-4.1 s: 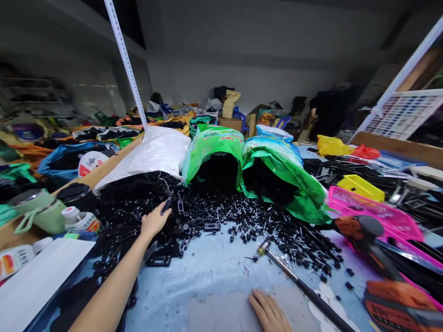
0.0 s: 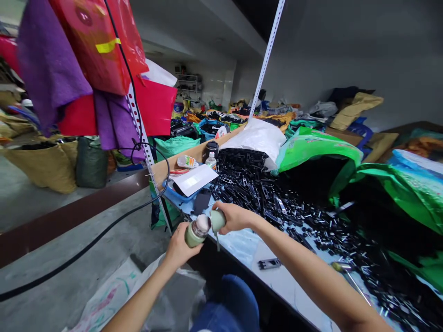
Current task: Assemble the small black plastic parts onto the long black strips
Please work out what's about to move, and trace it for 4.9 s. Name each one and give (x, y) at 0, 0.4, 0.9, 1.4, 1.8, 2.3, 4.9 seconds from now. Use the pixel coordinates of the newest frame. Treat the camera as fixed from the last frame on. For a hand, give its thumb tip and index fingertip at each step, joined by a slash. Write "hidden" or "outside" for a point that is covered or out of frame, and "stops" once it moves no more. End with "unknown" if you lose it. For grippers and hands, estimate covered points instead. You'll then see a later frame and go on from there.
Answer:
green thermos bottle: (196, 232) (189, 230) (205, 227) (188, 233) (192, 229) (191, 231) (208, 150)
green thermos cup lid with strap: (217, 220) (220, 225) (225, 221) (231, 217) stops
left hand: (198, 241)/(192, 227) (193, 238)/(183, 224) (207, 239)/(205, 221) (208, 231)/(205, 216) (213, 228)/(209, 216) (212, 229)/(208, 216) (227, 168)/(220, 156)
right hand: (221, 233)/(212, 211) (215, 238)/(220, 210) (215, 231)/(214, 212) (236, 217)/(236, 210) (237, 219)/(236, 213) (237, 220)/(235, 215) (272, 262)/(273, 250)

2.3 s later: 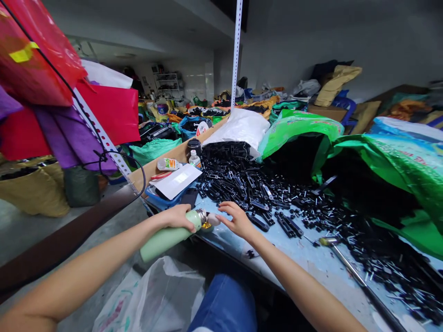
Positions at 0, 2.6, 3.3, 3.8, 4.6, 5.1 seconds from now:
green thermos bottle: (170, 236) (186, 149) stops
small black plastic part: (251, 254) (259, 249) (257, 243) (268, 238) (254, 238) (260, 239)
long black plastic strip: hidden hidden hidden hidden (302, 177) (303, 271)
left hand: (194, 230)/(191, 217) (205, 165)/(197, 154) (209, 227)/(190, 206) (232, 224)/(227, 210) (261, 239)/(257, 238) (267, 242)/(265, 240)
right hand: (218, 216)/(217, 211) (260, 251)/(261, 238) (258, 246)/(257, 227) (270, 226)/(272, 215) (301, 175)/(300, 182) (324, 259)/(335, 252)

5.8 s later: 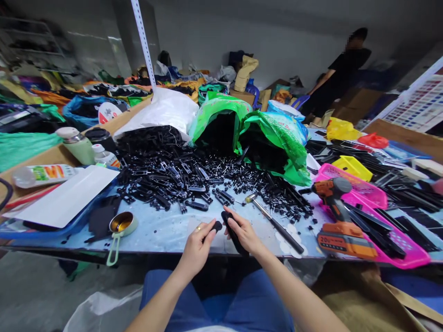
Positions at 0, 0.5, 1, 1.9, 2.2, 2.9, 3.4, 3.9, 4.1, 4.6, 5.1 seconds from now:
small black plastic part: (215, 228) (223, 225) (215, 222) hidden hidden hidden hidden hidden hidden hidden (210, 241)
long black plastic strip: (233, 232) (235, 225) (224, 224) (222, 232) (222, 232) (212, 235) (213, 237) (209, 236) (209, 237) (229, 232) (223, 231)
long black plastic strip: hidden hidden hidden (242, 207) (245, 233) (246, 243) (247, 248) (248, 242) (247, 243) (262, 241) (262, 241)
left hand: (214, 229)/(218, 219) (222, 230)/(226, 217) (212, 227)/(214, 215) (212, 203)/(215, 202) (228, 221)/(226, 208) (239, 263)/(231, 234) (239, 265)/(232, 234) (230, 251)/(228, 231) (230, 250)/(228, 235) (249, 201)/(254, 201) (204, 221)/(203, 219)
right hand: (228, 219)/(221, 207) (228, 229)/(223, 211) (219, 226)/(214, 212) (262, 220)/(262, 222) (244, 244)/(237, 237) (243, 249)/(247, 244) (241, 255)/(245, 250) (241, 248)/(243, 244) (240, 244)/(242, 241) (259, 222)/(257, 220) (262, 198)/(260, 196)

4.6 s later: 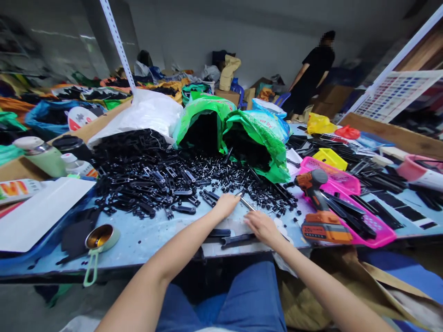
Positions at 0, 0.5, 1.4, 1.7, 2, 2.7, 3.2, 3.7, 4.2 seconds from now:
long black plastic strip: (217, 233) (212, 233) (213, 233) (211, 236) (212, 235) (218, 244) (210, 307) (203, 247) (209, 282)
long black plastic strip: (240, 240) (240, 240) (240, 240) (240, 240) (240, 240) (240, 249) (244, 297) (222, 243) (231, 279)
left hand: (235, 201)/(241, 200) (190, 226)/(190, 224) (194, 234)/(201, 227) (199, 248)/(197, 249) (203, 248)/(202, 250) (220, 234)/(213, 240) (193, 309)/(207, 313) (199, 233)/(192, 245) (201, 280)/(197, 279)
right hand: (246, 220)/(245, 218) (248, 196)/(246, 194) (224, 239)/(219, 230) (195, 242)/(189, 227) (193, 242)/(189, 230) (243, 251)/(251, 242) (264, 317)/(247, 297) (205, 258)/(209, 237) (247, 281)/(245, 262)

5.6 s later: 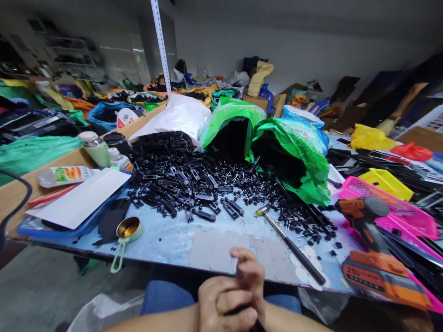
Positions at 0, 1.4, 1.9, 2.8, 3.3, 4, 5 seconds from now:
long black plastic strip: (256, 326) (221, 208) (221, 208) (221, 208) (221, 208) (221, 208) hidden
small black plastic part: hidden (210, 227) (212, 236) hidden hidden hidden (216, 254)
long black plastic strip: hidden (232, 233) (227, 233) (228, 248) (222, 245) (214, 242) (226, 244)
long black plastic strip: hidden hidden hidden hidden (277, 185) (242, 263) (252, 257)
left hand: outside/(250, 307) (211, 227)/(212, 223) (213, 238)/(217, 228) (215, 241)/(220, 223) (217, 245)/(224, 237) (230, 246)/(233, 241) (244, 196)/(247, 194)
right hand: (253, 284)/(236, 265) (228, 238)/(227, 220) (228, 239)/(223, 225) (239, 212)/(237, 201) (273, 198)/(269, 194) (250, 270)/(253, 261) (256, 262)/(258, 255)

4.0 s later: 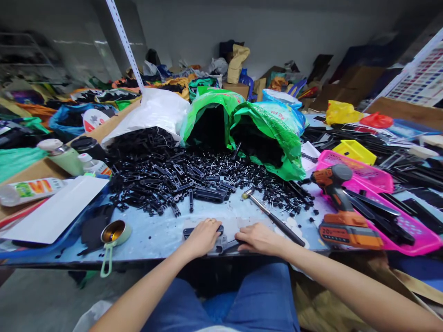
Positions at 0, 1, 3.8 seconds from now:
long black plastic strip: (204, 231) (216, 231) hidden
long black plastic strip: (231, 245) (240, 239) hidden
left hand: (219, 233)/(222, 227) (228, 184)/(231, 182) (210, 238)/(202, 227)
right hand: (238, 251)/(242, 242) (243, 242)/(246, 236) unknown

